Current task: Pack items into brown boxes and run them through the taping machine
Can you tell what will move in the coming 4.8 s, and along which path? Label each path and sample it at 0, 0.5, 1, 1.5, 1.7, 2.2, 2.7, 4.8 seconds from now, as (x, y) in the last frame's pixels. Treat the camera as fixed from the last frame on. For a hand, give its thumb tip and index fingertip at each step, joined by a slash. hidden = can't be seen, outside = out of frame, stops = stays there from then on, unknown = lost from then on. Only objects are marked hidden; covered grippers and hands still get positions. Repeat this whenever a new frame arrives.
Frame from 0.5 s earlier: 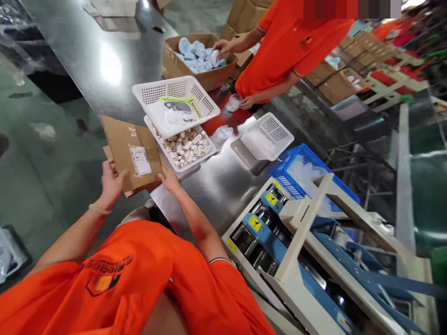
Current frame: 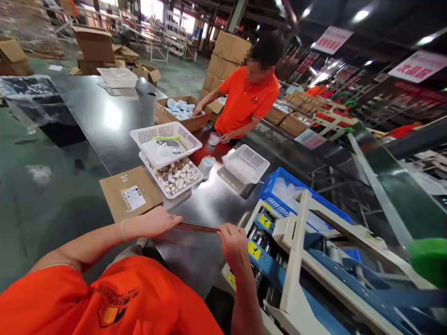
brown cardboard box: (198, 227) (193, 221) (214, 220) (214, 226) (212, 227) (216, 220) (195, 221) (204, 217)
left hand: (170, 223)/(179, 224) (197, 197)/(188, 200) (218, 196)/(217, 197) (206, 219)/(205, 215) (211, 218)/(211, 208) (202, 211)/(193, 191) (179, 220)/(195, 202) (195, 228)/(196, 214)
right hand: (218, 230)/(214, 229) (216, 235)/(209, 225) (217, 229)/(213, 226) (209, 226)/(206, 230) (229, 213)/(237, 208) (226, 226)/(236, 221) (179, 241)/(175, 242) (200, 182)/(202, 181)

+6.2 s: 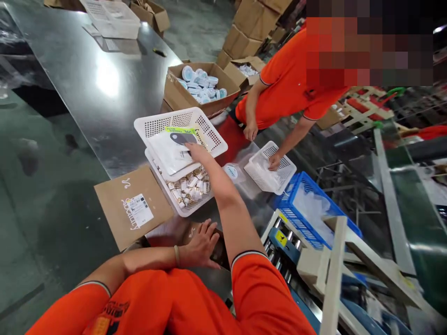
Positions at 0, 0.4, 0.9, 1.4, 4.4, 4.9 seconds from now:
brown cardboard box: (218, 248) (217, 240) (222, 253) (219, 247) outside outside
brown cardboard box: (134, 206) (134, 206) (134, 206) (134, 206) (225, 278) (227, 282)
flat printed plastic pouch: (178, 146) (249, 177) (213, 242) (222, 249) hidden hidden
left hand: (221, 272)/(221, 239) (207, 235)/(208, 222) (203, 229)/(199, 222) (209, 258)/(206, 241) (158, 266)/(151, 250) (219, 252)/(208, 250)
right hand: (192, 152)/(185, 146) (255, 195)/(254, 181) (214, 252)/(211, 255) (243, 248)/(241, 248) (254, 288)/(253, 295) (241, 289)/(244, 274)

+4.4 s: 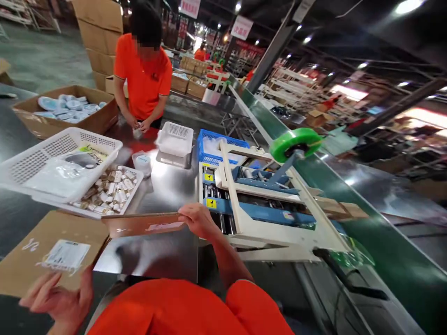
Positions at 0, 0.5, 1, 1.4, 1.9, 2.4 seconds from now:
brown cardboard box: (143, 224) (168, 229) (185, 230) (185, 224) (178, 223) (167, 213)
left hand: (95, 270)/(55, 259) (153, 217)/(149, 224) (190, 205)/(191, 201) (178, 221)/(174, 219) (184, 220)/(177, 208) (151, 230)/(139, 211)
right hand: (176, 215)/(179, 219) (188, 227)/(184, 216) (181, 222)/(179, 230) (182, 220)/(183, 225) (178, 235)/(183, 206) (171, 226)/(168, 225)

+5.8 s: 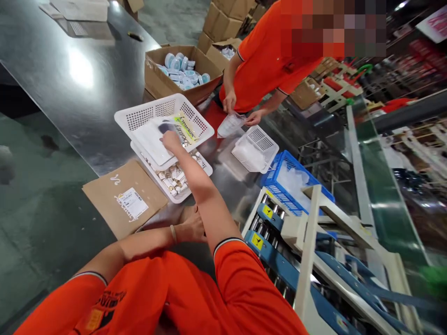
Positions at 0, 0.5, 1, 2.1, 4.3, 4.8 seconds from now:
brown cardboard box: (126, 197) (126, 197) (126, 197) (126, 197) (207, 242) (216, 254)
flat printed plastic pouch: (164, 136) (253, 176) (210, 227) hidden hidden hidden
right hand: (159, 140)/(162, 141) (248, 212)/(238, 200) (208, 230)/(204, 229) (203, 244)/(214, 214) (245, 248)/(235, 244) (242, 258)/(236, 244)

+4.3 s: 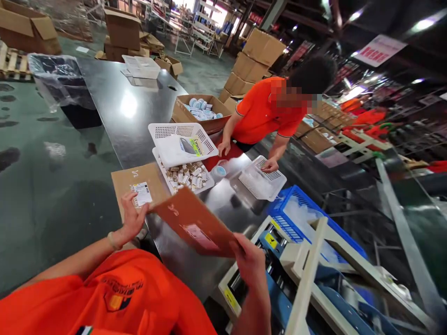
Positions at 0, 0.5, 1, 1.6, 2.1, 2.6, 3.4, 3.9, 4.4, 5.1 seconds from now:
brown cardboard box: (196, 223) (204, 247) (222, 262) (227, 253) (221, 239) (208, 223) (218, 226) (220, 232) (210, 228) (215, 228)
bagged white and blue jar: (219, 171) (219, 171) (219, 171) (219, 171) (219, 171) (219, 171) (219, 204) (218, 233) hidden hidden
small gold-capped bottle: hidden hidden hidden hidden hidden hidden hidden hidden (183, 177) (213, 237)
left hand: (149, 205)/(142, 193) (197, 224)/(194, 227) (234, 241)/(237, 234) (216, 251)/(216, 239) (213, 229)/(205, 203) (189, 222)/(206, 206) (204, 233)/(211, 205) (209, 237)/(214, 221) (209, 243)/(214, 222) (211, 249)/(213, 225)
right hand: (229, 238)/(222, 237) (229, 263)/(226, 249) (224, 257)/(210, 252) (237, 249)/(236, 240) (220, 251)/(236, 240) (207, 198)/(207, 199) unknown

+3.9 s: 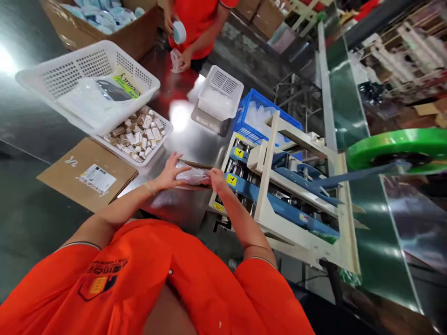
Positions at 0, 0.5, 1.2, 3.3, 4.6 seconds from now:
brown cardboard box: (193, 175) (186, 177) (193, 176) (191, 176) (215, 157)
flat printed plastic pouch: (101, 97) (101, 97) (101, 97) (194, 177) hidden
small gold-capped bottle: hidden (136, 139) (191, 181) hidden hidden
left hand: (187, 184)/(187, 167) (189, 187)/(187, 168) (193, 191)/(188, 170) (187, 181)/(186, 170) (206, 164)/(207, 143)
right hand: (199, 170)/(205, 175) (141, 148)/(137, 152) (164, 137)/(164, 139) (205, 172)/(206, 168) (200, 189)/(206, 186)

